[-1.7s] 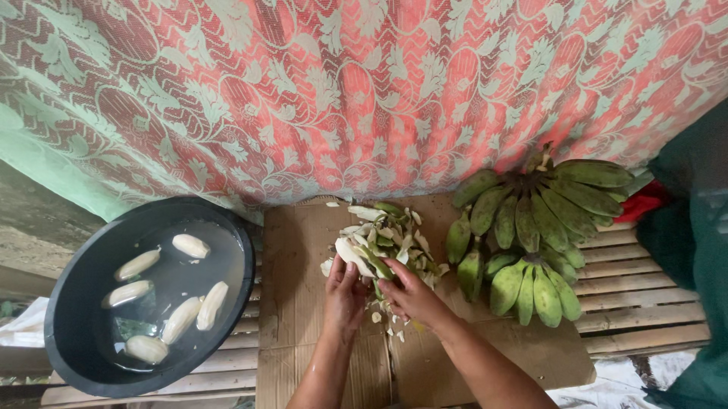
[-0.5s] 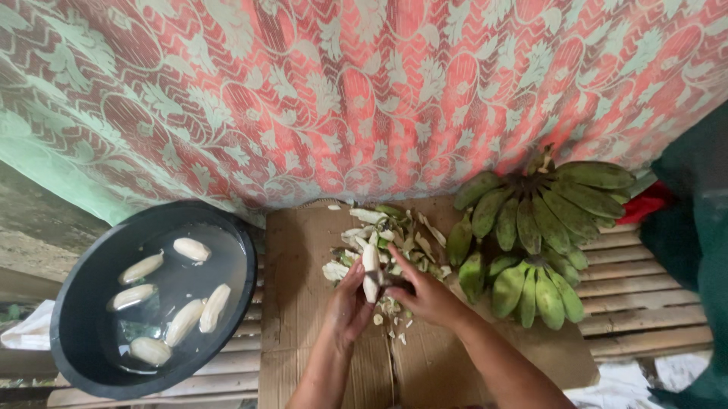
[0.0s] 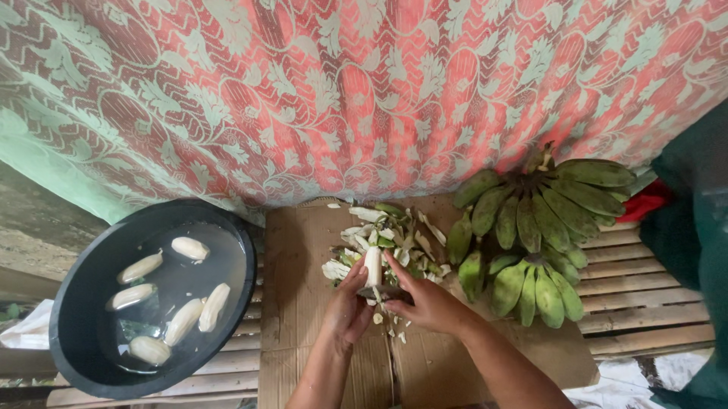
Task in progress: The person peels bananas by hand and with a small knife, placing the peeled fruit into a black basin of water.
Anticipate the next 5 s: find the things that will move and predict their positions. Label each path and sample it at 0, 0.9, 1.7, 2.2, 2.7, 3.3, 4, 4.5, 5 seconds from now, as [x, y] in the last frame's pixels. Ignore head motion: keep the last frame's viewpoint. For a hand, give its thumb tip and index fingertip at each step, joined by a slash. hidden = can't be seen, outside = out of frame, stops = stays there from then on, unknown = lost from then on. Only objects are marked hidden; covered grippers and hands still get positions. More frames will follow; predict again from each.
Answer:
peeled white banana: [373, 273] [376, 290] [373, 295] [377, 290] [369, 289] [373, 293] [359, 283] [356, 267] [364, 271]
small yellow-handled knife: [389, 293] [394, 277] [393, 282] [407, 273] [404, 280] [408, 285] [418, 293] [382, 288] [399, 298]
left hand: [363, 269]/[372, 252] [365, 279]/[380, 266] [361, 281]/[378, 272] [367, 282]/[382, 272] [361, 277]/[372, 264] [362, 283]/[375, 275] [349, 275]/[368, 267] [351, 268]/[347, 266] [356, 276]/[358, 264]
right hand: [382, 302]/[385, 245] [391, 287]/[381, 255] [385, 297]/[382, 253] [398, 276]/[393, 249] [392, 286]/[401, 238] [399, 282]/[382, 264] [400, 268]/[383, 263] [374, 289]/[381, 257] [392, 268]/[388, 265]

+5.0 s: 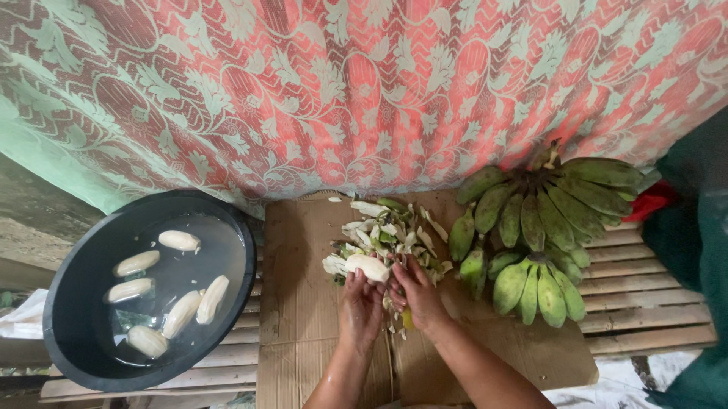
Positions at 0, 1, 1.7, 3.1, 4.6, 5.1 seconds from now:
peeled white banana: [367, 268] [370, 274] [378, 277] [379, 285] [380, 293] [383, 297]
small yellow-handled knife: [402, 295] [390, 301] [396, 295] [396, 302] [400, 296] [412, 282]
left hand: [359, 272]/[361, 261] [358, 268]/[370, 261] [367, 272]/[374, 253] [367, 279]/[383, 268] [367, 284]/[382, 271] [373, 285]/[386, 274]
right hand: [395, 265]/[391, 262] [387, 315]/[380, 270] [394, 309]/[390, 262] [391, 308]/[394, 259] [397, 303]/[394, 262] [406, 288]/[396, 267]

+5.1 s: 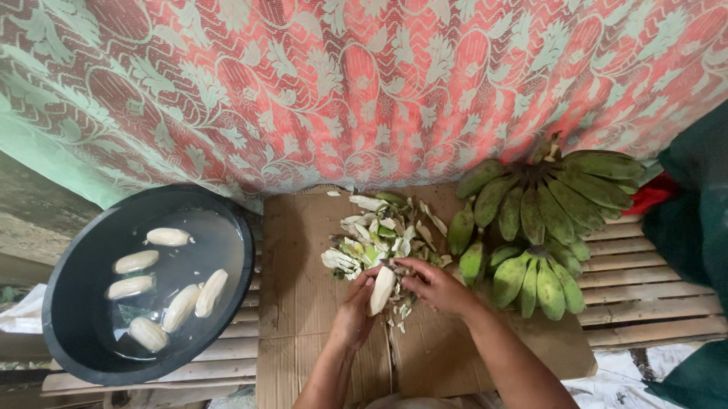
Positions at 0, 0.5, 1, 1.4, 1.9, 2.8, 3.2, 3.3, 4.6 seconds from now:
peeled white banana: [381, 291] [374, 280] [380, 285] [380, 273] [385, 270] [375, 259] [376, 259] [376, 265] [368, 270]
small yellow-handled knife: [411, 276] [385, 303] [397, 290] [395, 290] [412, 275] [402, 266] [395, 268] [398, 263] [418, 267]
left hand: [371, 279]/[384, 268] [362, 274]/[378, 268] [368, 274]/[383, 266] [368, 265]/[389, 261] [373, 254]/[389, 246] [361, 248]/[377, 237] [364, 251]/[377, 242] [365, 251]/[375, 241] [356, 254]/[378, 253]
right hand: [404, 282]/[394, 261] [382, 318]/[389, 266] [389, 303]/[388, 254] [392, 300]/[392, 252] [398, 289]/[400, 244] [392, 274]/[398, 225] [388, 277]/[389, 230] [387, 279]/[386, 235] [401, 251]/[395, 231]

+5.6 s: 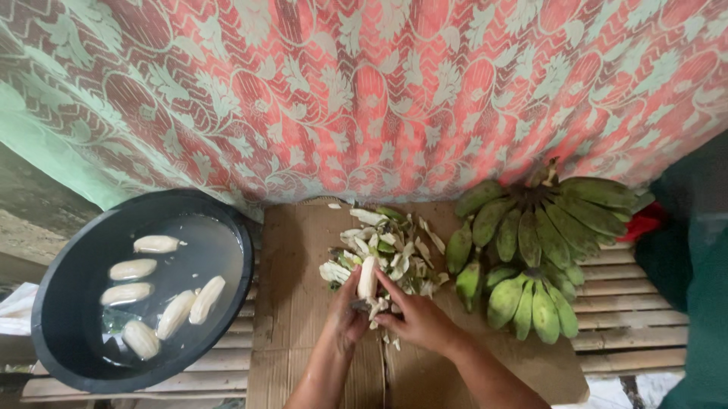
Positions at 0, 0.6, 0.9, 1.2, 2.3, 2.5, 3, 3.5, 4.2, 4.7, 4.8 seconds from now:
small yellow-handled knife: [382, 308] [394, 282] [394, 289] [404, 271] [388, 301] [402, 274] [394, 288] [390, 290] [391, 289] [398, 283] [399, 281]
right hand: [379, 318]/[380, 266] [385, 297]/[387, 255] [380, 301]/[382, 250] [396, 276]/[401, 241] [379, 312]/[383, 256] [392, 281]/[386, 257] [386, 295]/[385, 258] [385, 297]/[384, 259] [382, 302]/[376, 265] [387, 294]/[378, 266] [387, 288]/[379, 260]

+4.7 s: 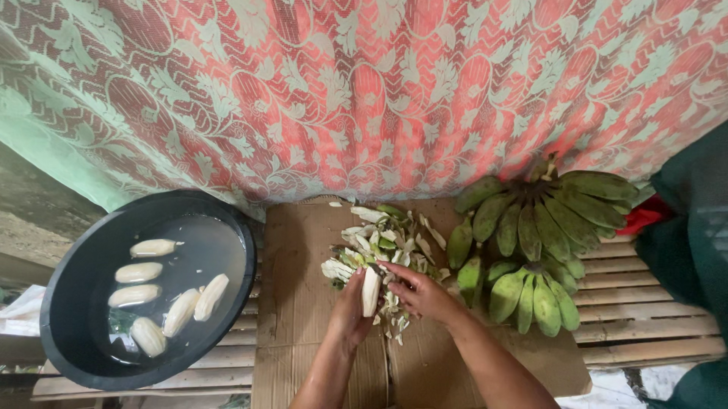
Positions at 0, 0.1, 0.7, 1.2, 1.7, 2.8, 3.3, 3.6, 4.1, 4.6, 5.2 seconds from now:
peeled white banana: [371, 291] [370, 291] [367, 282] [368, 289] [370, 291] [360, 271] [361, 274] [364, 279] [361, 279] [367, 283] [375, 295]
small yellow-handled knife: [398, 282] [399, 279] [381, 305] [389, 296] [407, 274] [383, 295] [383, 295] [396, 285] [390, 291] [382, 312] [400, 281]
left hand: [359, 270]/[376, 274] [358, 269]/[374, 270] [354, 267]/[367, 268] [355, 273]/[376, 275] [358, 270]/[377, 274] [346, 270]/[360, 267] [346, 272]/[357, 270] [351, 276]/[358, 267] [347, 274]/[357, 265] [354, 270]/[373, 258] [366, 279]/[379, 267]
right hand: [387, 292]/[378, 265] [388, 287]/[380, 260] [378, 317]/[378, 260] [384, 315]/[387, 265] [396, 279]/[404, 238] [370, 307]/[380, 267] [375, 304]/[380, 270] [388, 288]/[388, 274] [384, 297]/[382, 279] [382, 331]/[381, 279] [390, 299]/[395, 252]

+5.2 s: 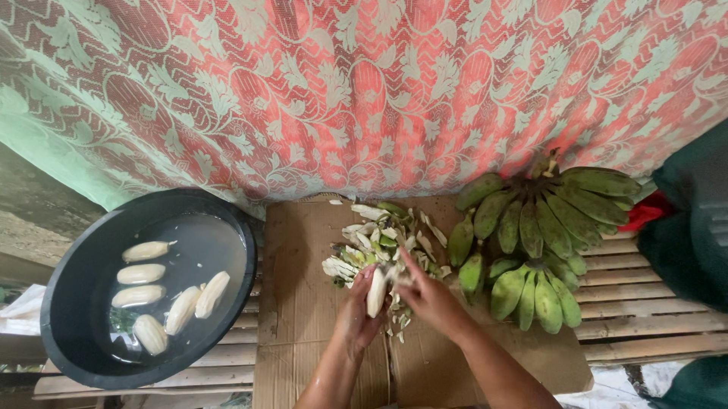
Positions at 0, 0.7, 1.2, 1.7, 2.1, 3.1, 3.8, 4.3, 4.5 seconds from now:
peeled white banana: [377, 292] [379, 297] [381, 294] [375, 292] [372, 298] [376, 302] [199, 264] stops
small yellow-handled knife: [402, 278] [401, 286] [405, 284] [394, 296] [405, 284] [397, 298] [445, 261] [503, 254] [493, 268]
single green banana: [460, 241] [460, 241] [460, 241] [460, 241] [460, 241] [460, 241] [460, 241] [470, 231] [446, 248]
left hand: [368, 277]/[380, 264] [369, 279]/[375, 276] [375, 278]/[380, 278] [363, 277]/[378, 272] [364, 280]/[379, 278] [367, 280]/[380, 277] [313, 240]/[313, 225] [478, 248]/[464, 223] [440, 252]/[437, 240]
right hand: [392, 296]/[397, 249] [395, 294]/[386, 266] [397, 292]/[387, 269] [391, 310]/[387, 266] [395, 294]/[388, 264] [389, 310]/[383, 268] [437, 275]/[445, 254] [490, 246]/[496, 230] [501, 243]/[485, 229]

